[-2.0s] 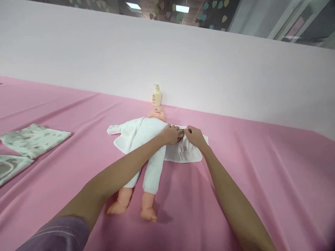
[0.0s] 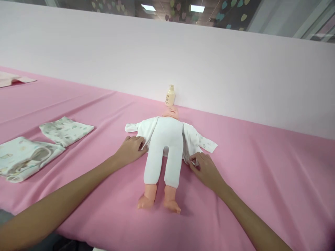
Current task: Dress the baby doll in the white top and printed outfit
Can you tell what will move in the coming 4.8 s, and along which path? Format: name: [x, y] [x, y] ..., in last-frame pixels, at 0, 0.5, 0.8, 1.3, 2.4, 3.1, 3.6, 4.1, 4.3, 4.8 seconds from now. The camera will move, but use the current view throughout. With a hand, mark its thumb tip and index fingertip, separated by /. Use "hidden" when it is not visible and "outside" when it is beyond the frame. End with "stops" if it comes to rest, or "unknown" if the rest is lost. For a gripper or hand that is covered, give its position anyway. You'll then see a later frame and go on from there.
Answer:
left hand: [147, 146]/[141, 147] [147, 150]/[143, 146] [151, 152]/[152, 152] [150, 158]/[151, 158] [165, 117]/[160, 119] [167, 115]/[164, 116] [167, 112]/[162, 115] [144, 132]/[140, 128] [142, 138]/[137, 136] [132, 132]/[128, 129]
right hand: [191, 159]/[192, 162] [193, 161]/[190, 158] [188, 168]/[181, 162] [180, 163]/[183, 160] [181, 121]/[182, 128] [185, 121]/[186, 123] [183, 118]/[186, 122] unknown

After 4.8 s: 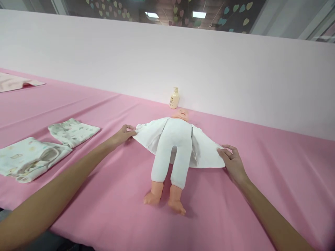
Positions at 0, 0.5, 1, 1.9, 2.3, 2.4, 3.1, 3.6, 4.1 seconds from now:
left hand: [137, 134]/[133, 130] [142, 127]/[142, 125] [144, 129]/[143, 127] unknown
right hand: [217, 149]/[221, 147] [227, 153]/[226, 149] [215, 149]/[218, 146] [218, 148]/[218, 148] [217, 148]/[219, 150] [217, 148]/[219, 150] [227, 148]/[230, 148] stops

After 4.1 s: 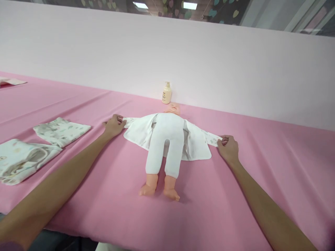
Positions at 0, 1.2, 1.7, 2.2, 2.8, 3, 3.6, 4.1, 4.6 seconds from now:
left hand: [125, 120]/[122, 118] [156, 157]/[155, 156] unknown
right hand: [219, 139]/[222, 137] [183, 171]/[183, 163] [184, 169]/[185, 163] [178, 169]/[164, 167] [186, 156]/[179, 145] [186, 168]/[175, 162] [181, 167]/[176, 161] [188, 170]/[172, 166] [199, 156]/[195, 148]

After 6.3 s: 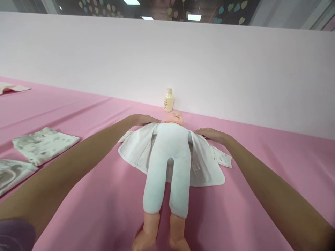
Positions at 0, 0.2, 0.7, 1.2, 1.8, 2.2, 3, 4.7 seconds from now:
left hand: [161, 122]/[162, 125] [163, 122]/[163, 125] [165, 123]/[165, 127] [167, 124]/[164, 127] [151, 120]/[147, 121] [136, 162]/[141, 155] [125, 158]/[131, 149] unknown
right hand: [192, 131]/[196, 137] [192, 127]/[194, 132] [186, 127]/[188, 132] [184, 127]/[186, 130] [202, 130]/[202, 133] [205, 181]/[198, 170] [209, 181]/[205, 166] unknown

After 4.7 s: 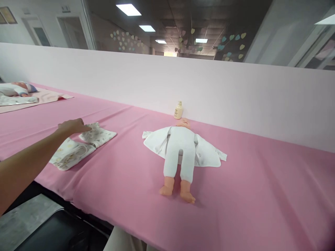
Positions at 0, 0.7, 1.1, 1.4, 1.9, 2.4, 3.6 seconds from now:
printed baby pants: hidden [98, 131] hidden hidden hidden outside [223, 136]

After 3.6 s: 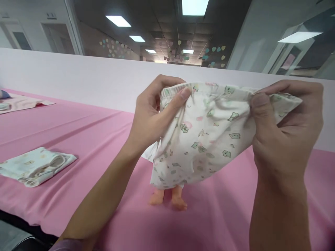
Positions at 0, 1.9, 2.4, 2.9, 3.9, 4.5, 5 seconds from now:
printed baby pants: [205, 131] [188, 168] [187, 156] [186, 152] [171, 166] [169, 150] [173, 153]
left hand: [194, 86]/[189, 88] [189, 101]/[184, 104] [192, 103]/[187, 110] [189, 99]/[184, 106] [184, 101]/[183, 110] [177, 98]/[173, 110] [182, 113]/[176, 131]
right hand: [254, 97]/[260, 90] [226, 153]/[221, 144] [275, 156]/[242, 142] unknown

